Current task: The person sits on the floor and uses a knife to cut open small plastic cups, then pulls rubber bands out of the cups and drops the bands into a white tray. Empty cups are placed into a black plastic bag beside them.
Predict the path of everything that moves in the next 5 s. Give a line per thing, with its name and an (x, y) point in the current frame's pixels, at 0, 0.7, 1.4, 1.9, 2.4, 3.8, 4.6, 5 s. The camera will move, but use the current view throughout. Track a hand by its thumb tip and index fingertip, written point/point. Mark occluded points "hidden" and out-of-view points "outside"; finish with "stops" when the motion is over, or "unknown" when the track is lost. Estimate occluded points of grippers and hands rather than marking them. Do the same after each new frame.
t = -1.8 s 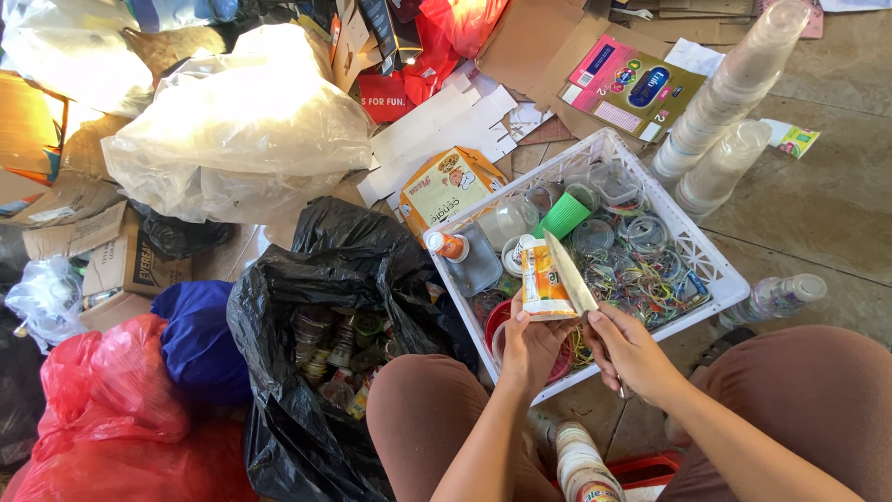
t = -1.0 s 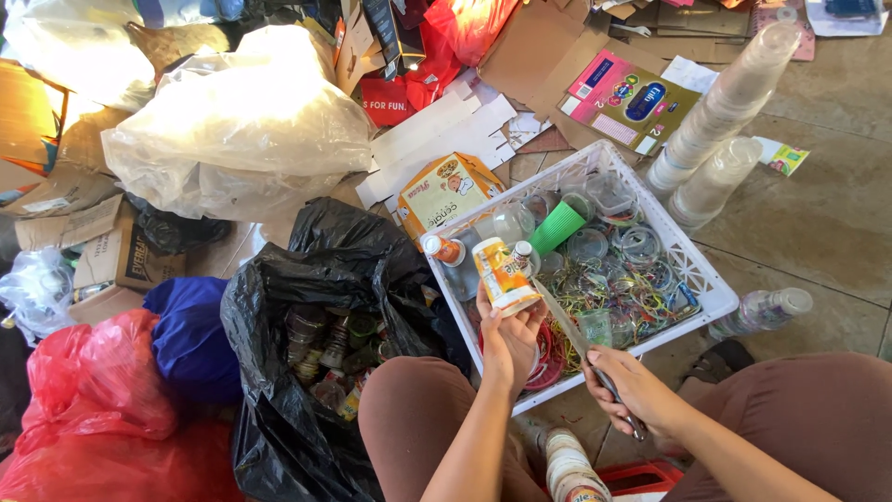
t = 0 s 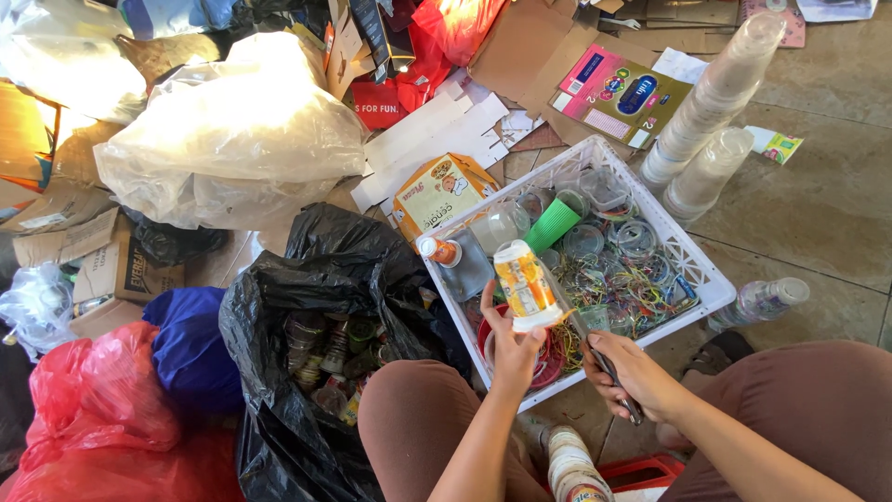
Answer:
orange and white plastic cup: (527, 286) (529, 287) (521, 280) (519, 282) (546, 291) (488, 276) (488, 273) (512, 278)
kitchen knife: (588, 342) (582, 326) (579, 329) (577, 331) (590, 322) (575, 336) (579, 340) (585, 335)
left hand: (538, 327)/(493, 284) (552, 326)/(497, 288) (522, 313)/(498, 283) (522, 319)/(528, 290) (554, 333)/(549, 301) (511, 301)/(496, 281) (489, 307)/(481, 280) (517, 313)/(499, 279)

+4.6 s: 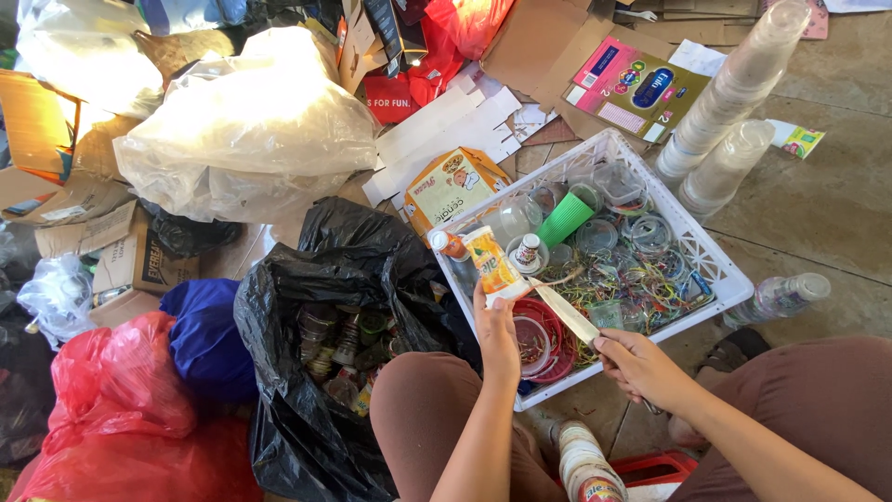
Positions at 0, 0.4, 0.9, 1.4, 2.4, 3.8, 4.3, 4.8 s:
orange and white plastic cup: (495, 266) (520, 271) (504, 267) (503, 269) (494, 268) (518, 269) (534, 273) (546, 281)
kitchen knife: (588, 333) (593, 329) (590, 333) (590, 329) (590, 332) (593, 327) (599, 321) (602, 320)
left hand: (496, 300)/(488, 274) (524, 307)/(506, 272) (510, 305)/(490, 270) (513, 305)/(484, 271) (512, 301)/(478, 273) (515, 303)/(508, 272) (528, 304)/(535, 279) (549, 319)/(539, 279)
right hand: (598, 343)/(603, 362) (603, 337)/(607, 359) (602, 341)/(606, 360) (601, 340)/(608, 361) (600, 341)/(611, 362) (605, 338)/(609, 357) (610, 331)/(612, 352) (610, 327)/(614, 352)

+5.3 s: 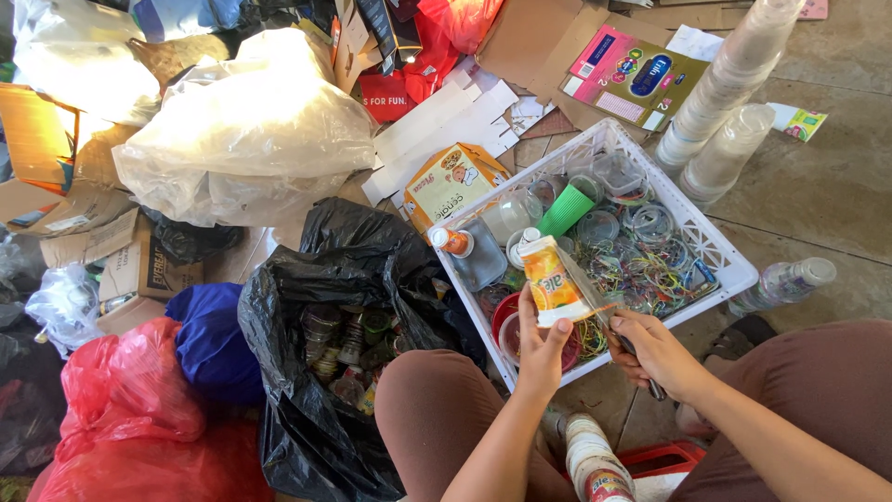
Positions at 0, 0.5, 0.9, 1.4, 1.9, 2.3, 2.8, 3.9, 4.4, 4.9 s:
orange and white plastic cup: (552, 282) (510, 276) (515, 280) (521, 290) (534, 292) (526, 287) (532, 288) (552, 294) (554, 287) (516, 280)
kitchen knife: (604, 314) (590, 322) (596, 314) (597, 318) (594, 316) (595, 321) (598, 316) (597, 303) (598, 296) (605, 294)
left hand: (566, 320)/(540, 277) (542, 304)/(502, 277) (538, 309)/(498, 279) (552, 321)/(503, 280) (565, 328)/(508, 279) (558, 316)/(498, 278) (561, 318)/(500, 277) (588, 327)/(525, 279) (594, 318)/(526, 273) (551, 300)/(494, 277)
right hand: (617, 321)/(617, 346) (601, 333)/(596, 349) (609, 325)/(614, 348) (609, 327)/(614, 350) (611, 325)/(618, 350) (610, 328)/(619, 354) (613, 327)/(614, 349) (614, 308)/(617, 341) (611, 302)/(609, 334) (609, 295)/(607, 302)

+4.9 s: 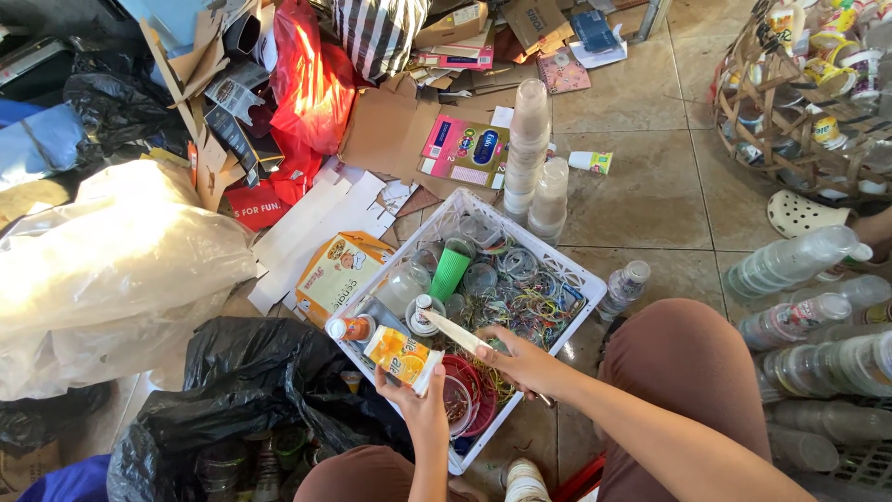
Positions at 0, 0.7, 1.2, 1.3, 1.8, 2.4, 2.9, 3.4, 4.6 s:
orange and white plastic cup: (403, 358) (449, 350) (466, 352) (467, 354) (469, 355) (474, 356) (486, 342) (461, 336) (472, 327)
kitchen knife: (478, 347) (485, 334) (487, 342) (489, 343) (490, 345) (501, 326) (492, 344) (541, 277) (540, 293)
left hand: (437, 367)/(382, 362) (464, 373)/(426, 350) (455, 369)/(450, 351) (456, 372)/(453, 351) (471, 377)/(457, 349) (459, 373)/(474, 345) (462, 367)/(474, 351) (466, 369)/(459, 362) (469, 352)/(472, 359)
right hand: (479, 347)/(484, 353) (481, 376)/(483, 355) (488, 378)/(485, 370) (490, 378)/(487, 371) (493, 379)/(487, 372) (496, 361)/(497, 355) (493, 368)/(487, 358) (531, 307)/(529, 295) (528, 327)/(524, 313)

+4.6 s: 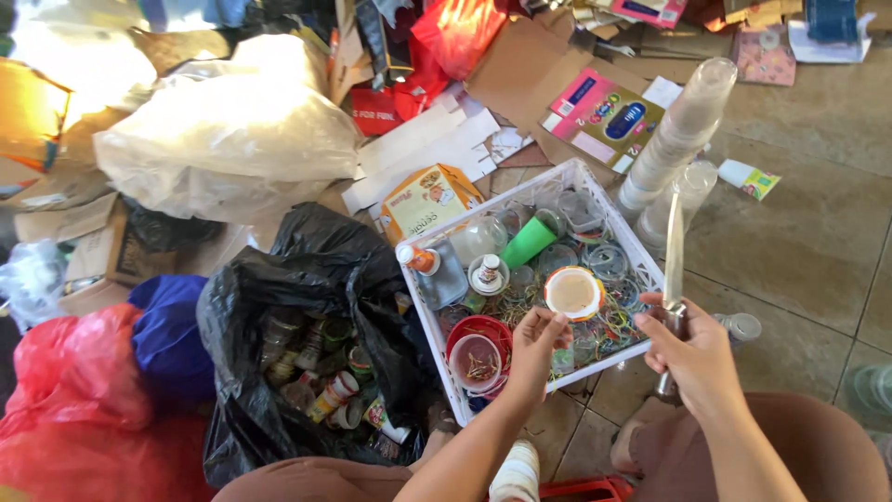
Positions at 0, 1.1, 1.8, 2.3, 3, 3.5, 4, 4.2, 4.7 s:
orange and white plastic cup: (573, 294) (527, 315) (513, 341) (503, 348) (515, 332) (495, 321) (499, 320) stops
kitchen knife: (673, 290) (600, 309) (580, 343) (573, 310) (591, 305) (526, 344) (516, 356) (518, 356) (512, 340)
left hand: (559, 317)/(559, 324) (511, 344)/(505, 345) (529, 361)/(482, 296) (512, 345)/(486, 306) (524, 355)/(489, 302) (512, 348)/(465, 305) (516, 345)/(464, 307) (519, 345)/(470, 308) (504, 340)/(474, 310)
right hand: (641, 320)/(642, 303) (568, 331)/(572, 319) (558, 348)/(560, 344) (561, 342)/(549, 334) (559, 340)/(565, 328) (536, 350)/(539, 319) (521, 362)/(527, 328) (521, 362)/(531, 330) (521, 351)/(529, 323)

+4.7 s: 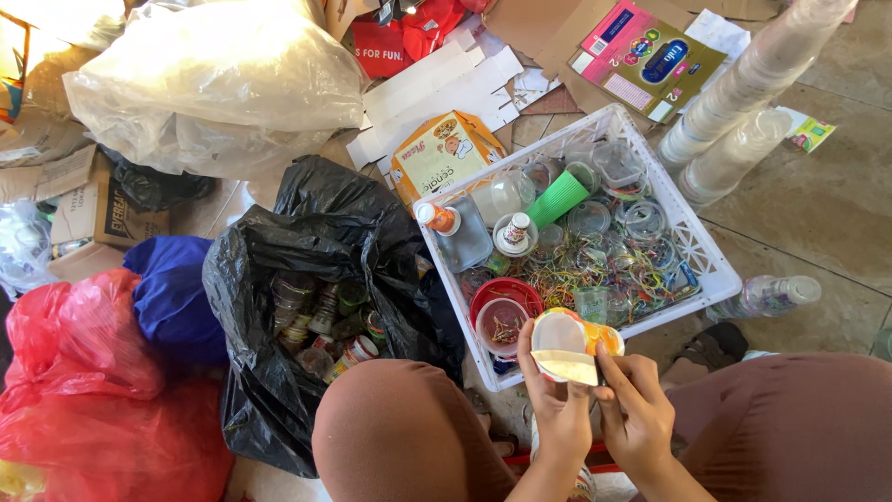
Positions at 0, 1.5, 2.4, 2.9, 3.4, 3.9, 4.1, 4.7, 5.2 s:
orange and white plastic cup: (573, 344) (605, 349) (577, 358) (558, 339) (569, 342) (574, 343) (571, 341) (580, 342) (570, 344)
kitchen knife: (583, 368) (685, 330) (629, 342) (626, 360) (604, 371) (596, 380) (595, 375) (593, 367) (599, 366)
left hand: (578, 373)/(531, 326) (629, 381)/(561, 314) (591, 392)/(558, 321) (579, 376)/(534, 308) (574, 375)/(537, 310) (585, 375)/(550, 309) (574, 376)/(543, 309) (583, 378)/(555, 311) (570, 375)/(547, 310)
right hand: (594, 381)/(602, 348) (652, 359)/(647, 351) (621, 374)/(621, 386) (644, 373)/(621, 358) (612, 381)/(631, 369) (609, 388)/(632, 375) (607, 388)/(628, 375) (606, 383)/(631, 367) (612, 379)/(624, 361)

